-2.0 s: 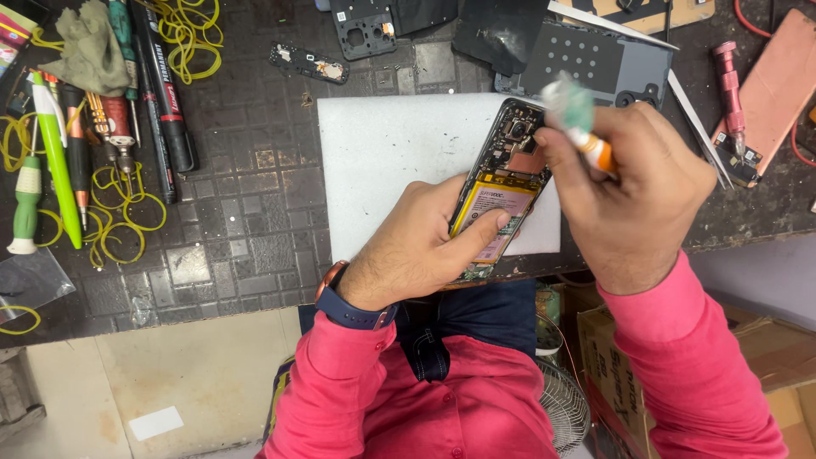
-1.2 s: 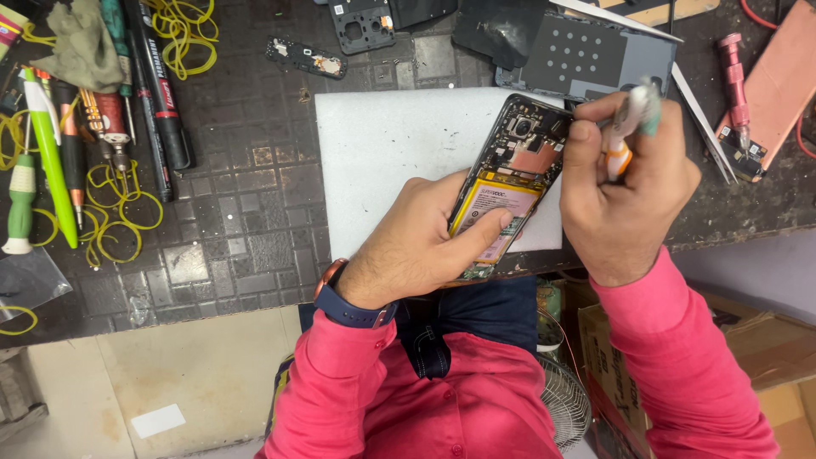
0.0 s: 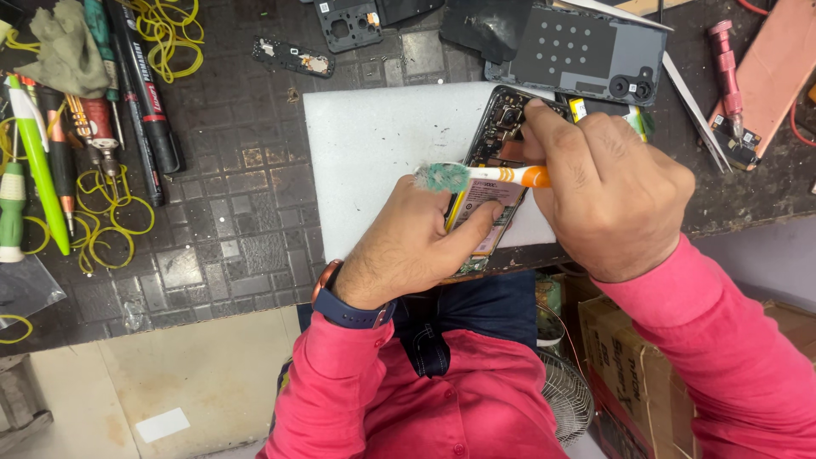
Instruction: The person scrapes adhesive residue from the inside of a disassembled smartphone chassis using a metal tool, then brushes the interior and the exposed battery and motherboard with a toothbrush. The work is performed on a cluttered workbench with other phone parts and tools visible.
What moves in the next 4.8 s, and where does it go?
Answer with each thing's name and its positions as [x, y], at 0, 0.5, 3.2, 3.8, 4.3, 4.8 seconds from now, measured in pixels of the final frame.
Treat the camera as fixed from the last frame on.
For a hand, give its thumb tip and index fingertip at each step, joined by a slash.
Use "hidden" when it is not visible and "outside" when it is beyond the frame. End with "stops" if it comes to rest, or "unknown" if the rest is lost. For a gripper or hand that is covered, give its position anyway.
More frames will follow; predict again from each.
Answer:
disassembled smartphone chassis: [498, 181] [496, 179] [505, 175] [500, 176] [481, 180] [421, 163]
orange and white toothbrush: [516, 176] [575, 147] hidden [584, 17] [632, 129] [540, 212]
left hand: [495, 213]/[498, 202] [495, 212]/[496, 182] [492, 211]/[495, 181] [488, 206]/[500, 175] [479, 208]/[495, 171] [435, 191]/[432, 116]
right hand: [521, 128]/[540, 103] [535, 127]/[553, 117] unknown

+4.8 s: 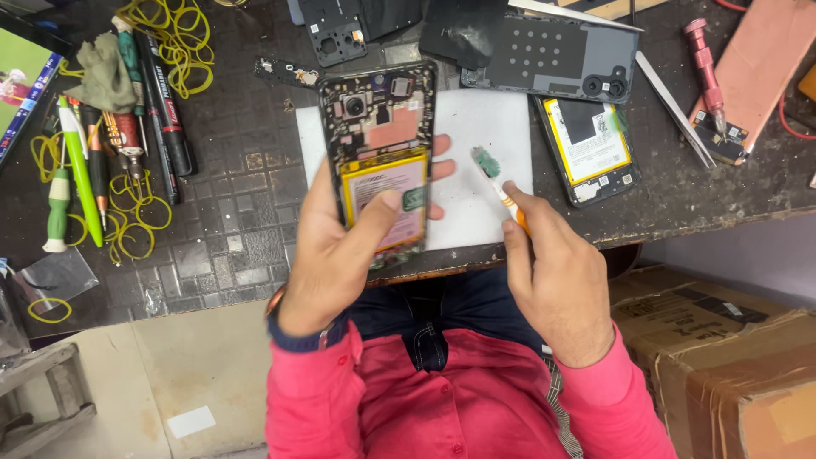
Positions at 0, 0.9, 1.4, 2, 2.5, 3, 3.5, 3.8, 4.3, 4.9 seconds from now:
disassembled smartphone chassis: [383, 163] [400, 151] [407, 171] stops
orange and white toothbrush: [513, 208] [551, 205] [547, 217] [479, 165] [479, 171] [475, 159] [483, 179] [478, 168] [489, 162] [466, 158]
left hand: [393, 187]/[394, 122] [444, 188]/[406, 101] [445, 207]/[416, 123] [442, 210]/[419, 128] stops
right hand: [511, 222]/[509, 186] [547, 217]/[541, 185] [546, 226]/[568, 174] [507, 228]/[484, 160] [519, 241]/[486, 166] [514, 233]/[485, 164] [510, 238]/[486, 168] [514, 238]/[487, 169] [516, 232]/[498, 161] [498, 231]/[481, 162]

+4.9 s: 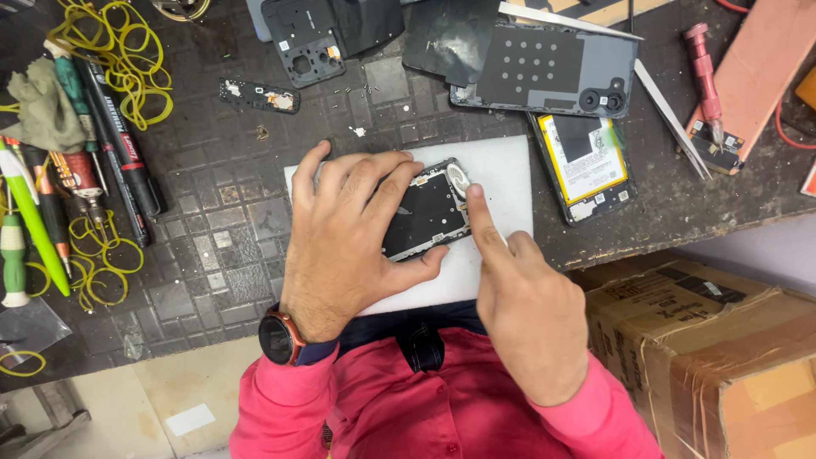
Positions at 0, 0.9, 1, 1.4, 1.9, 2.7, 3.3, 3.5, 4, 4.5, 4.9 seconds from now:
disassembled smartphone chassis: [402, 213] [399, 214] [393, 212] [388, 225] [397, 231] [388, 214] [397, 204] stops
orange and white toothbrush: [464, 189] [447, 245] [446, 239] [450, 240] [453, 254] [510, 285] [456, 262] [459, 263] [461, 270] [460, 267] [458, 258]
left hand: [441, 249]/[413, 167] [439, 251]/[404, 165] [430, 260]/[384, 173] [391, 273]/[328, 201] [382, 267]/[325, 221] [387, 150]/[357, 142] [419, 147]/[347, 136] [419, 144]/[346, 136] [418, 146]/[350, 140] [420, 146]/[343, 138] [417, 144]/[342, 136]
right hand: [499, 266]/[480, 197] [482, 308]/[456, 242] [483, 304]/[457, 237] [485, 304]/[461, 236] [482, 309]/[465, 251] [529, 329]/[525, 273] [486, 308]/[462, 263] [485, 310]/[463, 260] [493, 314]/[468, 268] [490, 314]/[465, 262] [488, 311]/[464, 256]

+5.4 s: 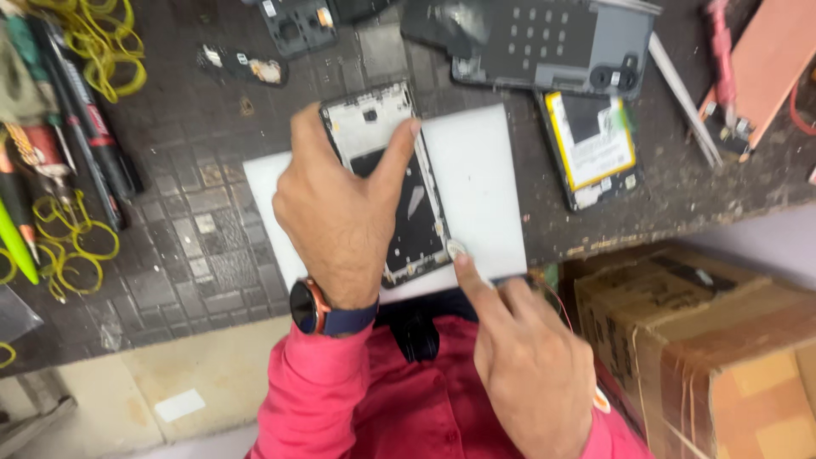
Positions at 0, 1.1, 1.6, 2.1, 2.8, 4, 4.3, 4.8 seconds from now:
orange and white toothbrush: [456, 252] [453, 239] [451, 234] [451, 234] [449, 233] [477, 279] [424, 311] [453, 305]
left hand: [414, 121]/[334, 110] [412, 122]/[333, 111] [409, 121]/[328, 110] [410, 124]/[331, 111] [409, 126]/[327, 113] [413, 126]/[344, 116] [413, 127]/[343, 117] [372, 123]/[352, 124]
right hand: [485, 306]/[462, 245] [485, 292]/[457, 240] [487, 306]/[456, 245] [483, 298]/[453, 243] [483, 305]/[455, 244] [510, 335]/[489, 283] [470, 350]/[439, 295] [484, 339]/[464, 294]

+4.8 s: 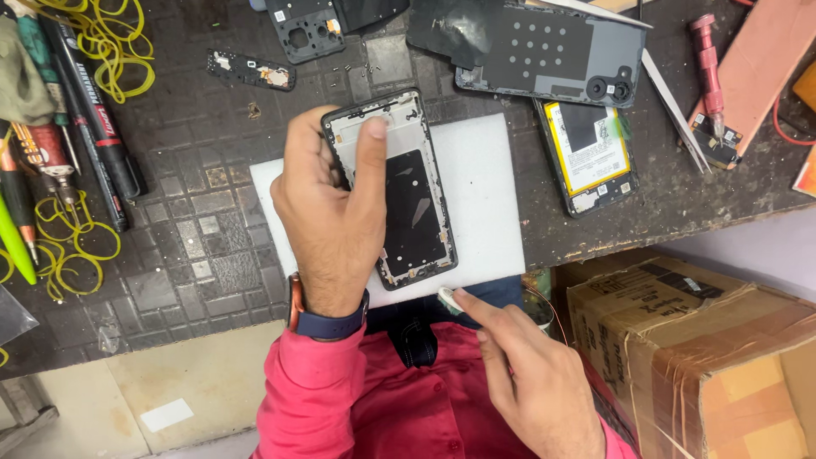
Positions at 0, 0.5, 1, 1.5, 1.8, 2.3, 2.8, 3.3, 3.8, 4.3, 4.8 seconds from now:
disassembled smartphone chassis: [391, 189] [400, 200] [407, 213] [406, 207] [409, 207] [406, 210] [401, 208] [402, 210] [387, 239] [380, 237] [377, 237]
orange and white toothbrush: [454, 303] [467, 264] [442, 155] [440, 130] [446, 140] [443, 134] [440, 167] [441, 145] [459, 141] [456, 145] [447, 149]
left hand: [377, 123]/[356, 125] [401, 138]/[354, 106] [418, 144]/[379, 112] [415, 141]/[375, 108] [416, 140]/[378, 111] [418, 133]/[379, 102] [413, 129]/[373, 96] [414, 141]/[372, 111] [379, 162]/[340, 129] [391, 166]/[351, 138] [387, 163]/[342, 146]
right hand: [485, 337]/[464, 292] [497, 309]/[479, 259] [480, 206]/[452, 155] [473, 199]/[451, 133] [478, 210]/[454, 146] [481, 208]/[457, 142] [477, 215]/[447, 146] [480, 205]/[452, 143] [488, 200]/[471, 137] [484, 202]/[466, 139] [478, 204]/[457, 146]

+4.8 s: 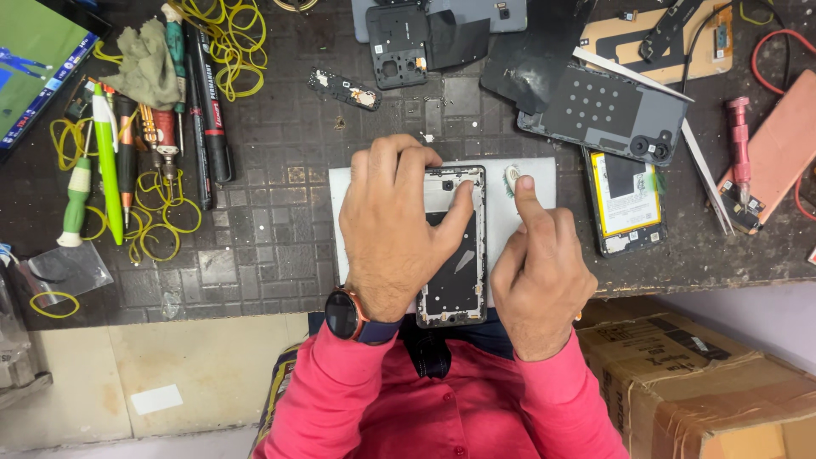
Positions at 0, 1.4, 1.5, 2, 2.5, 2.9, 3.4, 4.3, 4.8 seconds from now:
orange and white toothbrush: [514, 181] [511, 186] [510, 186] [509, 187] [510, 186] [515, 184] [482, 240] [481, 242] [482, 250]
right hand: [530, 231]/[526, 179] [528, 232]/[522, 183] [528, 232]/[523, 183] [527, 234]/[521, 184] [528, 231]/[521, 182] [533, 229]/[526, 182] [508, 285]/[490, 238] [507, 289]/[486, 232] [511, 296]/[491, 245]

